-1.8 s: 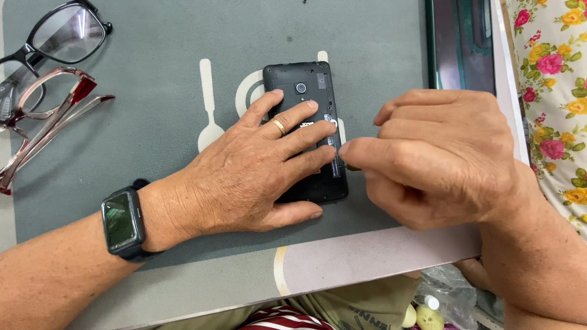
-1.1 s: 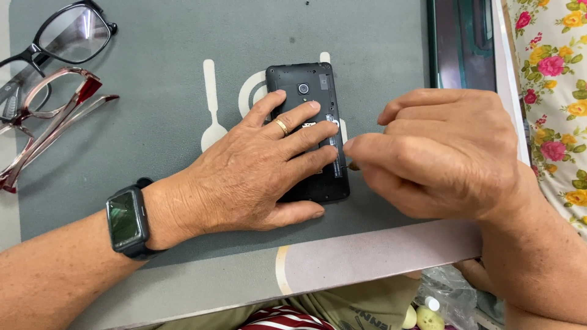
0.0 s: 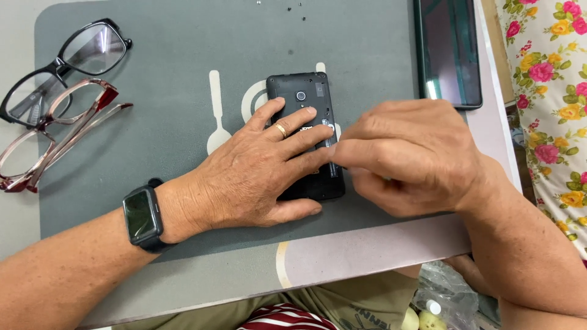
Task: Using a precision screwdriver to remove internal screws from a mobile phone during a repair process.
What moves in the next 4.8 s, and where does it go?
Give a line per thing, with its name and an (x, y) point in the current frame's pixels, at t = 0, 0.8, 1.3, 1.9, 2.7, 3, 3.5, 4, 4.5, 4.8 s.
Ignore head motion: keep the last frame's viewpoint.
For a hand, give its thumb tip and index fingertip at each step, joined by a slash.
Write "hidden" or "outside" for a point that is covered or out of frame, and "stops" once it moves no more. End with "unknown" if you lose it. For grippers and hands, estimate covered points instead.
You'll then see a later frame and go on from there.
brass-colored precision screwdriver: hidden (348, 165) (365, 158) (353, 171) (371, 174) (378, 174) (372, 175) (376, 165) stops
left hand: (319, 209)/(332, 151) (321, 209)/(327, 153) (320, 208)/(326, 155) (315, 208)/(325, 157) (313, 206)/(323, 158) (314, 207)/(317, 166) (314, 207)/(313, 172) stops
right hand: (365, 143)/(333, 152) (361, 136)/(352, 147) (354, 149)/(349, 142) (352, 151)/(351, 149) (369, 149)/(344, 143) (374, 148)/(348, 140) (363, 151)/(357, 143) (374, 152)/(348, 139) (359, 131)/(353, 139) (367, 141)/(345, 139)

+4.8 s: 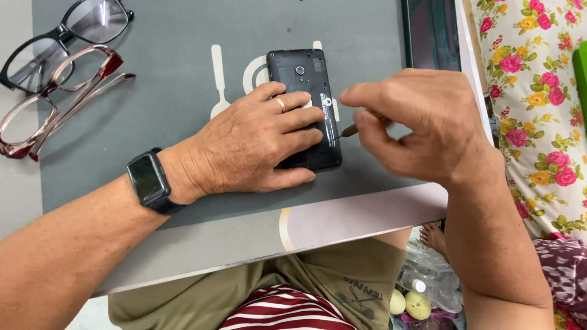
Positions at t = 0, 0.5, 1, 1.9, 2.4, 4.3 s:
brass-colored precision screwdriver: (374, 122) (375, 122) (377, 124) (377, 122) (378, 124) (363, 1)
right hand: (367, 104)/(348, 100) (357, 97)/(348, 98) (368, 110)/(346, 104) (361, 109)/(352, 94) (387, 120)/(352, 99) outside

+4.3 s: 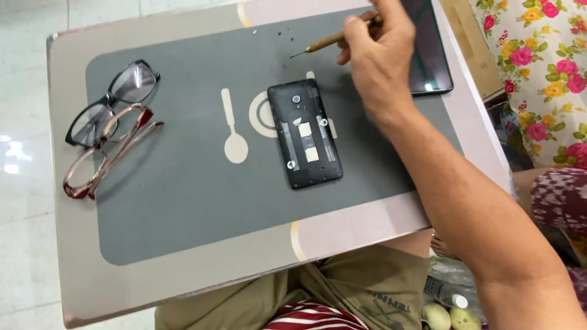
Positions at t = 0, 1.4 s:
right hand: (352, 19)/(358, 26) (352, 22)/(346, 1)

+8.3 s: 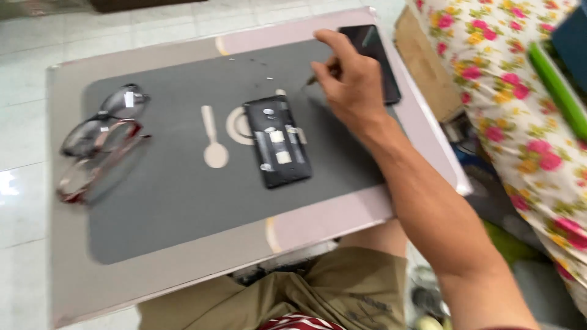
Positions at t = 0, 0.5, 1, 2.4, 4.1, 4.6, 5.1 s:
brass-colored precision screwdriver: (325, 72) (352, 73) (369, 123) (328, 164) (316, 154) stops
right hand: (324, 66)/(321, 38) (352, 54)/(365, 21) (368, 96)/(380, 72) (321, 144)/(298, 140) (311, 137)/(294, 122) (311, 143)/(293, 129) (316, 144)/(296, 132)

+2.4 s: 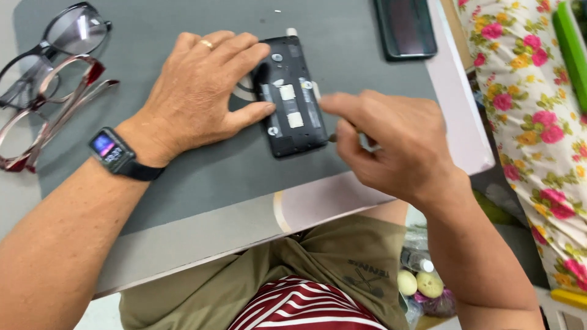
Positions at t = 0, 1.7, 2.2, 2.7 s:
brass-colored precision screwdriver: (361, 139) (339, 123) (344, 122) (347, 126)
left hand: (270, 110)/(265, 51) (279, 253)/(287, 231) (310, 196)/(297, 150) (308, 197)/(296, 152)
right hand: (352, 112)/(324, 105) (336, 101)/(318, 79) (338, 108)/(318, 89) (346, 111)/(323, 94)

